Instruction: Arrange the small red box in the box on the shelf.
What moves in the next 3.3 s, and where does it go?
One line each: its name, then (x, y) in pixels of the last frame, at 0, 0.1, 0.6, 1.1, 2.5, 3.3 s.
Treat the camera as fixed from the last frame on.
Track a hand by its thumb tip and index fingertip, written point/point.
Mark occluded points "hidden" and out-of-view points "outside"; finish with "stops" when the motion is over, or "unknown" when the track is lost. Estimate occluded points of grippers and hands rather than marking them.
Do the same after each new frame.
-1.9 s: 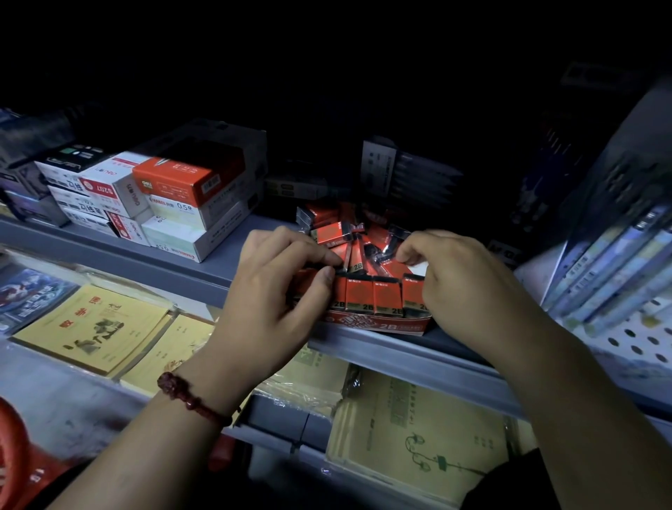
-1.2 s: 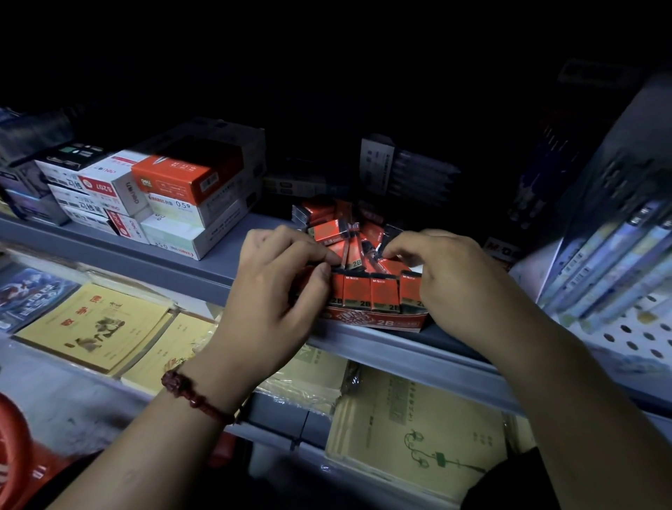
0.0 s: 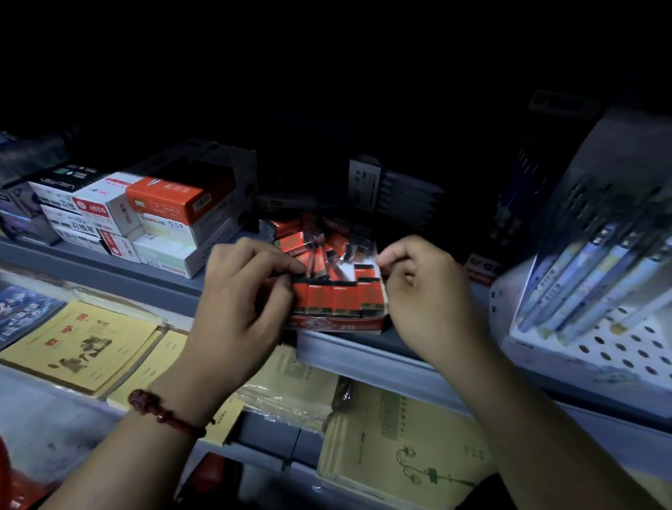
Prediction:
red cardboard eraser display box: (323, 284) (304, 281) (279, 277) (279, 277) (326, 285) (345, 271)
small red 2B eraser: hidden hidden hidden hidden (366, 281) (388, 254)
left hand: (283, 277)/(300, 272) (258, 273)/(280, 265) (224, 272)/(254, 262) (227, 275)/(253, 266) (296, 284)/(291, 262) (389, 315)/(377, 286)
right hand: (404, 276)/(377, 266) (377, 283)/(352, 267) (376, 250)/(375, 240) (374, 254)/(377, 242) (357, 303)/(353, 254) (381, 270)/(390, 251)

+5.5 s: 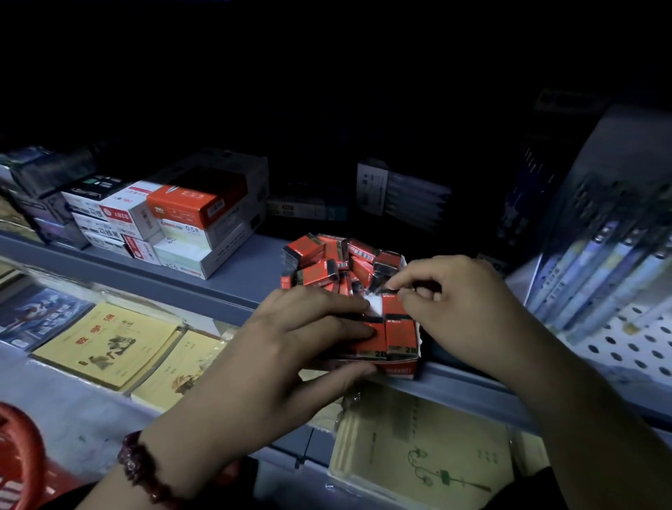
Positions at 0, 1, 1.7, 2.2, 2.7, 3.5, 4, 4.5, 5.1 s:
red cardboard eraser display box: (355, 311) (347, 320) (345, 321) (346, 323) (352, 317) stops
small red 2B eraser: hidden (344, 298) (344, 298) (346, 297) (353, 298) (366, 300) (370, 297) (360, 280) (366, 280)
left hand: (370, 361)/(370, 327) (283, 300)/(308, 284) (284, 297)/(312, 286) (300, 303)/(332, 296) (350, 316)/(355, 305) (340, 310)/(344, 310) (353, 308)/(357, 308) (364, 297)/(352, 289) (349, 305)/(357, 292)
right hand: (405, 289)/(385, 290) (343, 303)/(353, 304) (353, 289)/(365, 310) (348, 301)/(354, 307) (371, 298)/(339, 298) (373, 302)/(367, 284) (370, 286)/(357, 276) (376, 279)/(383, 277) (374, 284)/(372, 259)

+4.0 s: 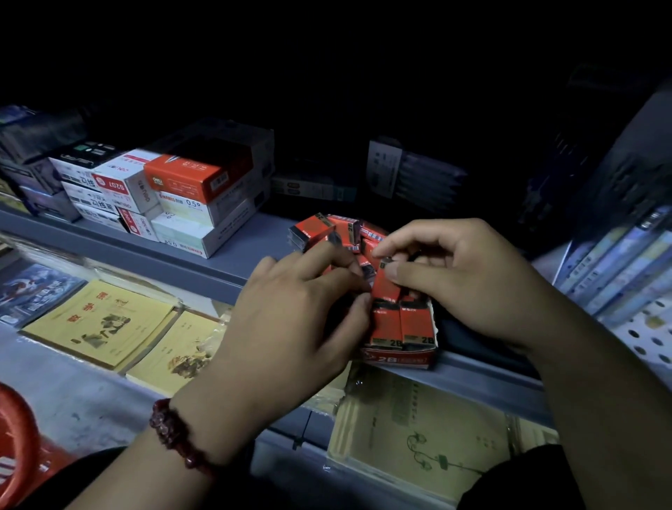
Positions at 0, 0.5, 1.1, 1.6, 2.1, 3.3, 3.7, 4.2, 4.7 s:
small red 2B eraser: (386, 282) (378, 263) (384, 263) (384, 287) (379, 297) hidden (380, 294) (380, 294) hidden
small red 2B eraser: hidden hidden hidden hidden hidden (359, 269) (371, 252) (362, 257) (384, 274)
left hand: (369, 293)/(370, 293) (383, 281)/(367, 273) (364, 290)/(372, 276) (357, 285)/(369, 278) (354, 290)/(367, 281) (338, 281)/(350, 289) (336, 272)/(344, 265) (350, 292)/(350, 256) (351, 289)/(357, 285)
right hand: (385, 271)/(373, 259) (393, 263)/(401, 261) (391, 269)/(388, 241) (386, 270)/(385, 277) (379, 274)/(387, 302) (353, 267)/(355, 261) (382, 241)/(381, 233) (372, 251)/(371, 233) (392, 256)/(390, 253)

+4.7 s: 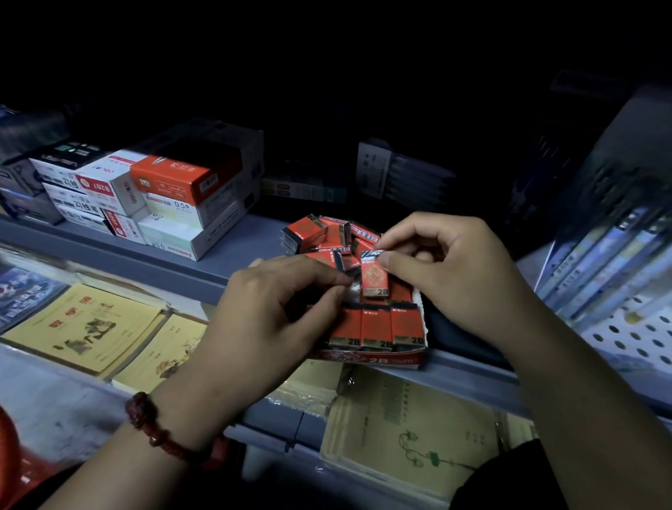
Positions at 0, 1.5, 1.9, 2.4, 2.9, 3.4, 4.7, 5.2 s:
small red 2B eraser: (375, 274) (374, 292) hidden hidden hidden hidden hidden hidden
small red 2B eraser: (323, 261) (323, 261) (322, 261) (321, 262) (325, 257) (348, 270) (345, 287) (347, 287)
left hand: (342, 290)/(348, 286) (350, 296)/(357, 285) (299, 275)/(301, 249) (298, 273)/(305, 244) (328, 290)/(307, 261) (334, 297)/(342, 293) (332, 293)/(335, 268) (333, 291)/(343, 261)
right hand: (383, 256)/(381, 254) (382, 271)/(376, 281) (336, 266)/(328, 242) (341, 270)/(340, 260) (343, 250)/(341, 232) (358, 254)/(354, 248) (368, 285)/(346, 268) (364, 278)/(350, 266)

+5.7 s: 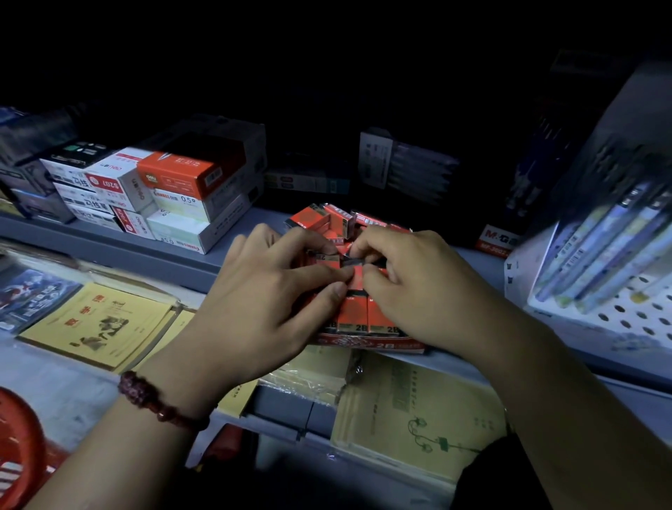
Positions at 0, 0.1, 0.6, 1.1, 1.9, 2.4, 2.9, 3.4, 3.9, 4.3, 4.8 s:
small red 2B eraser: hidden hidden hidden (346, 250) (334, 251) (323, 255) (327, 255) (353, 266) (352, 278) (353, 277) hidden
left hand: (343, 279)/(351, 271) (345, 279)/(350, 282) (339, 280)/(349, 281) (325, 281)/(335, 231) (324, 262)/(328, 246) (315, 241)/(310, 248) (315, 250)/(311, 228) (292, 248)/(308, 234) (297, 247)/(309, 237) (295, 248)/(307, 238) (282, 251)/(290, 226)
right hand: (367, 265)/(352, 265) (365, 264)/(353, 272) (384, 264)/(350, 275) (368, 254)/(349, 256) (342, 237)/(347, 241) (327, 270)/(319, 235) (337, 248)/(330, 226) (365, 247)/(367, 247) (365, 264)/(355, 278) (358, 258)/(349, 266) (323, 251)/(301, 235)

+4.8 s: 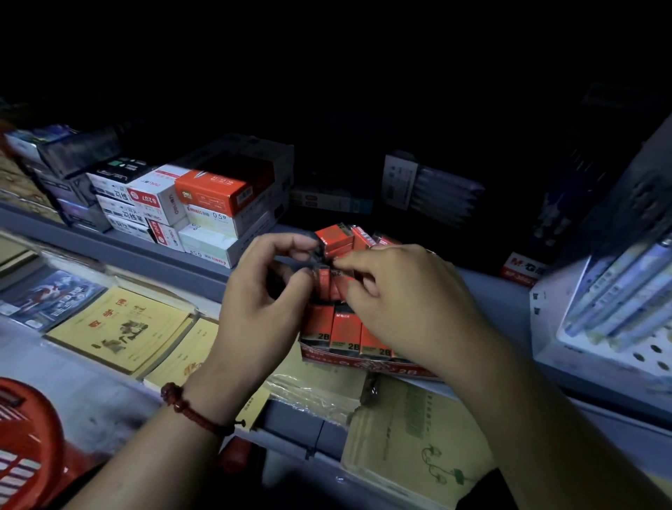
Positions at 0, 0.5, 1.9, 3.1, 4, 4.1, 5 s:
small red 2B eraser: (340, 286) (348, 291) (353, 273) (348, 295) (347, 295) (347, 295) hidden
small red 2B eraser: (323, 284) (323, 284) hidden (322, 277) (320, 284) (320, 284) (307, 287)
left hand: (307, 270)/(317, 247) (299, 271)/(314, 249) (332, 269)/(332, 247) (328, 277)/(339, 264) (298, 274)/(336, 264) (298, 274)/(336, 264) (303, 291)/(313, 278)
right hand: (347, 273)/(326, 256) (352, 275)/(357, 281) (350, 283)/(342, 227) (354, 283)/(350, 296) (362, 280)/(342, 297) (363, 282)/(341, 300) (316, 285)/(343, 302)

